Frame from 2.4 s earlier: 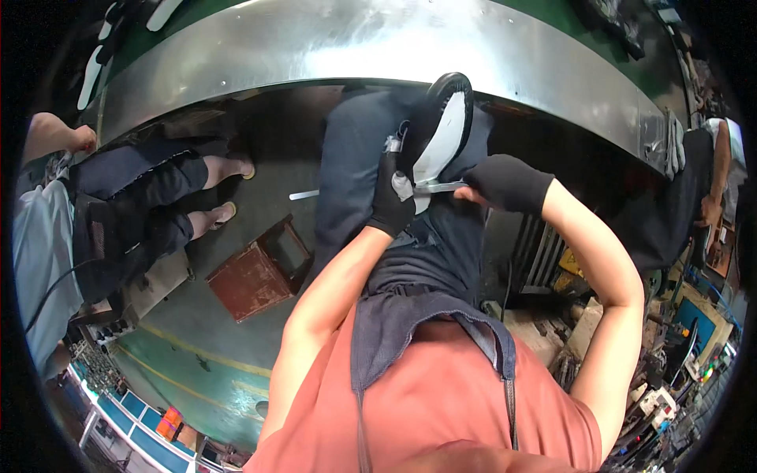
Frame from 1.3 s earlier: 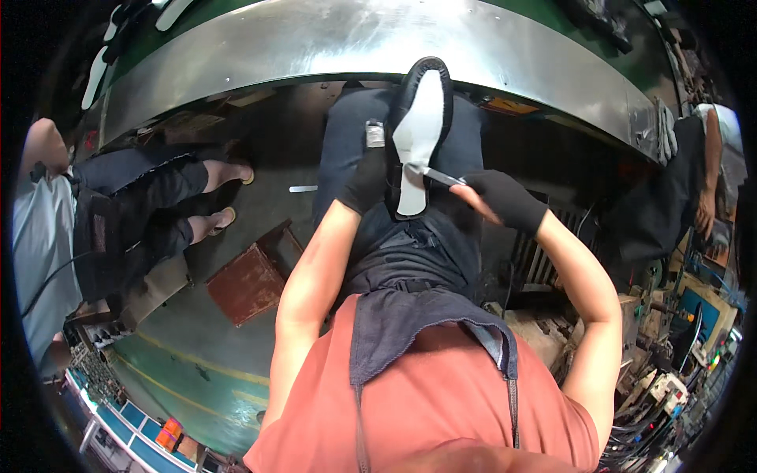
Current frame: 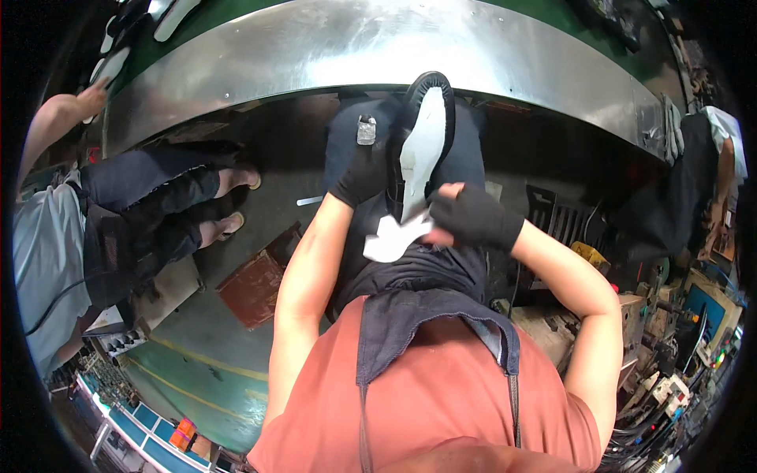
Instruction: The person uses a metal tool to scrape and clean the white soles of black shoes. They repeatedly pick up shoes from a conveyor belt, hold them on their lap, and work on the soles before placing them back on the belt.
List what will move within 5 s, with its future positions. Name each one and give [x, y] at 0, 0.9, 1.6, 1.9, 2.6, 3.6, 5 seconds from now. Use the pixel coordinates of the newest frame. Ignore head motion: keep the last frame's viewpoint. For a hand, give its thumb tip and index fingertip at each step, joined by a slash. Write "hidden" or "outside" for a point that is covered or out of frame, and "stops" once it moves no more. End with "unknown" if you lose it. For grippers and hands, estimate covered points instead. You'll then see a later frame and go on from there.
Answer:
metal lasting pliers: [408, 233] [460, 194] [467, 204] [464, 200] [487, 209] [479, 211] [439, 175]
black shoe with white sole: [422, 142] [424, 148] outside stops
black shoe with white sole: [177, 17] [177, 17] [177, 17] [177, 17] [177, 17] outside [464, 163]
left hand: [399, 151]/[405, 130] [429, 180]/[412, 135] [451, 137]/[452, 118] [413, 161]/[410, 146] [313, 68]/[312, 58] [194, 22]/[181, 32] [399, 83]/[434, 109]
right hand: [426, 232]/[442, 215] [465, 200]/[457, 218] [472, 208]/[455, 228] [471, 206]/[455, 230] [492, 216]/[469, 242] [483, 217]/[465, 240] [457, 181]/[424, 188]

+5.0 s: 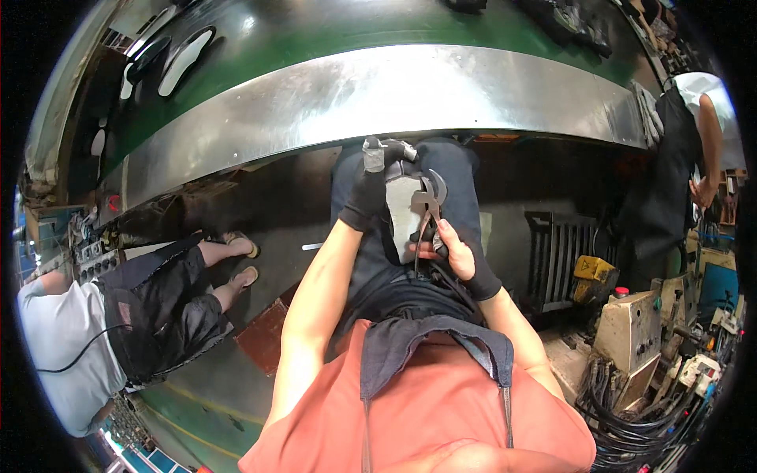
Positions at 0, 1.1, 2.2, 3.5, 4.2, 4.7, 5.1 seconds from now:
metal lasting pliers: [428, 215] [424, 203] [467, 318] [448, 220] [444, 211] [438, 230] [453, 235]
black shoe with white sole: [403, 210] [408, 210] [412, 285] [428, 200] [423, 212] [413, 209] [419, 209]
left hand: [374, 138]/[411, 156] [398, 144]/[417, 158] [387, 272]/[420, 253] [431, 228]/[395, 201] [409, 203]/[387, 182] [419, 254]/[385, 221] [403, 237]/[402, 235]
right hand: [445, 218]/[416, 230] [424, 221]/[422, 232] [457, 330]/[464, 315] [456, 228]/[461, 238] [455, 209]/[477, 218] [446, 237]/[464, 238] [462, 245]/[474, 258]

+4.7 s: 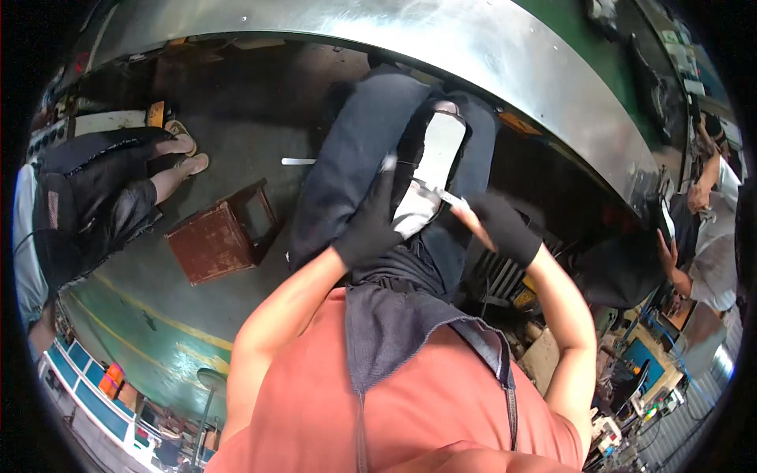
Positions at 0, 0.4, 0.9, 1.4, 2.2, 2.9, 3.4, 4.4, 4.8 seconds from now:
metal lasting pliers: [447, 197] [459, 208] [452, 195] [491, 223] [458, 207] [423, 214] [452, 185] [462, 212] [460, 174]
black shoe with white sole: [431, 163] [433, 163] [434, 165] [437, 144] [436, 140] [427, 137] [442, 151] [439, 150] [430, 149]
left hand: [415, 214]/[391, 161] [401, 187]/[397, 181] [399, 227]/[384, 175] [415, 175]/[392, 130] [413, 177]/[403, 143] [398, 135]/[419, 128] [416, 137]/[426, 126] [432, 147]/[432, 133] [437, 192]/[429, 132]
right hand: [455, 210]/[469, 216] [466, 225]/[469, 241] [461, 216]/[470, 223] [486, 245]/[480, 260] [467, 216]/[479, 223] [440, 227]/[457, 219] [464, 206]/[478, 212] [468, 235]/[481, 232] [469, 200]/[472, 209]

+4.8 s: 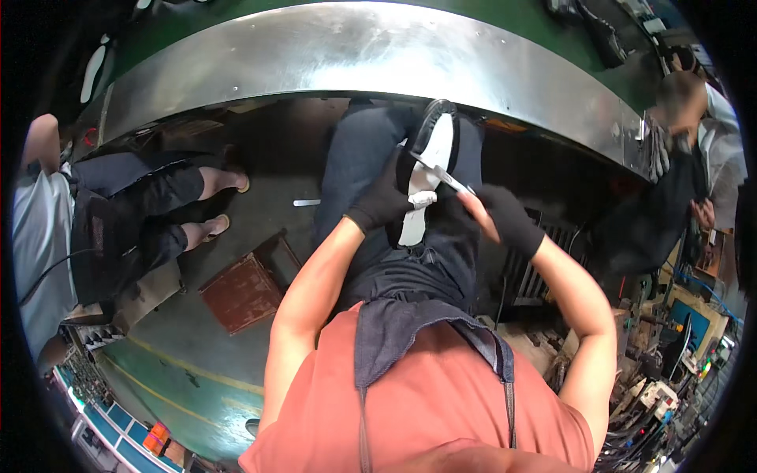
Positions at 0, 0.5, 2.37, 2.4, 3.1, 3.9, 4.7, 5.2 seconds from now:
metal lasting pliers: [448, 180] [459, 220] [480, 235] [479, 233] [472, 236] [466, 224] [449, 208] [435, 191]
black shoe with white sole: [428, 169] [426, 98] outside stops
black shoe with white sole: hidden outside outside outside outside [432, 195] [450, 200] [435, 191]
left hand: [433, 201]/[415, 151] [457, 77]/[460, 80] [290, 5]/outside outside outside [428, 170]/[428, 126] [446, 146]/[458, 154] [428, 124]/[444, 140]
right hand: [461, 200]/[468, 209] [468, 233]/[451, 251] [482, 220]/[461, 235] [481, 218]/[460, 233] [480, 223]/[457, 238] [474, 237]/[450, 251] [470, 226]/[434, 229] [439, 216]/[423, 207]

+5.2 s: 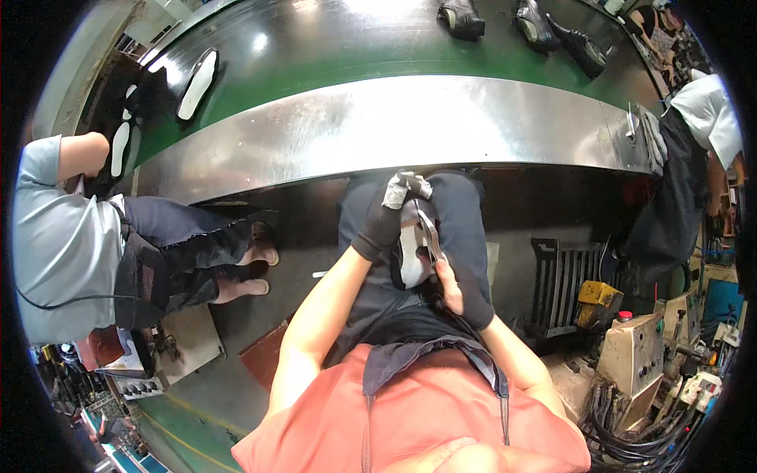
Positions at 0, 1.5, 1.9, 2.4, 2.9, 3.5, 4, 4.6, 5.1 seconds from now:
metal lasting pliers: [431, 240] [455, 325] [442, 223] [459, 227] [444, 234] [432, 217] [455, 281] [424, 331] [490, 272]
black shoe with white sole: [414, 240] [399, 280] [412, 234] [411, 227] [414, 218] [412, 225] [412, 234] [408, 232] [380, 224]
left hand: [402, 184]/[423, 193] [377, 240]/[401, 233] [412, 237]/[390, 208] [425, 263]/[396, 236] [432, 257]/[398, 231] [415, 233]/[393, 212] [403, 275]/[398, 266] [430, 295]/[404, 256] [407, 224]/[380, 186]
right hand: [435, 262]/[423, 256] [443, 325]/[442, 316] [453, 228]/[439, 243] [464, 243]/[459, 250] [459, 247]/[477, 243] [457, 230]/[479, 218] [466, 291]/[474, 297] [438, 330]/[448, 312] [494, 289]/[500, 300]

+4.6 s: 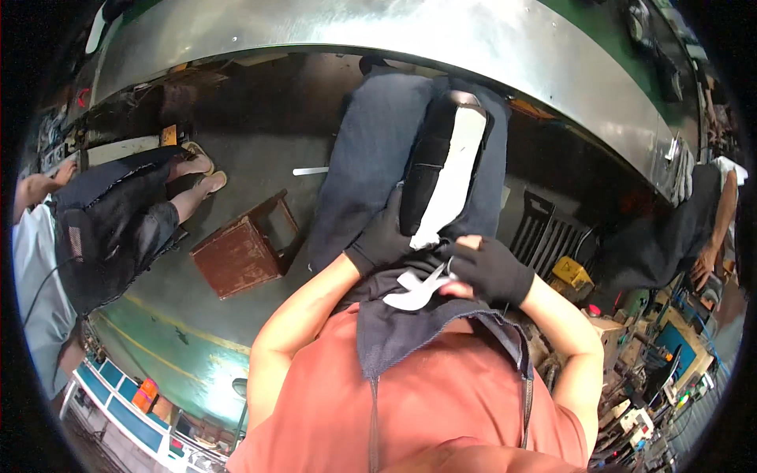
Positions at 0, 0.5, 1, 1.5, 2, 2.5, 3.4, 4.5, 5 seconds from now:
metal lasting pliers: [426, 287] [511, 235] [453, 216] [461, 206] [435, 216] [487, 167] [459, 196] [428, 243] [480, 198]
black shoe with white sole: [446, 166] [430, 164] [468, 153] [443, 137] [445, 144] [455, 147] [450, 149] [453, 150] [449, 156]
left hand: [438, 242]/[415, 183] [454, 157]/[427, 94] [450, 231]/[423, 165] [424, 186]/[397, 149] [415, 181]/[418, 142] [420, 137]/[431, 134] [423, 124]/[447, 131] [442, 217]/[435, 141] [449, 215]/[431, 132]
right hand: [444, 291]/[459, 271] [512, 258]/[511, 270] [480, 236]/[489, 234] [472, 216]/[490, 230] [446, 243]/[460, 230] [503, 190]/[509, 206] [478, 213]/[495, 204] [458, 243]/[479, 231] [490, 220]/[486, 234]

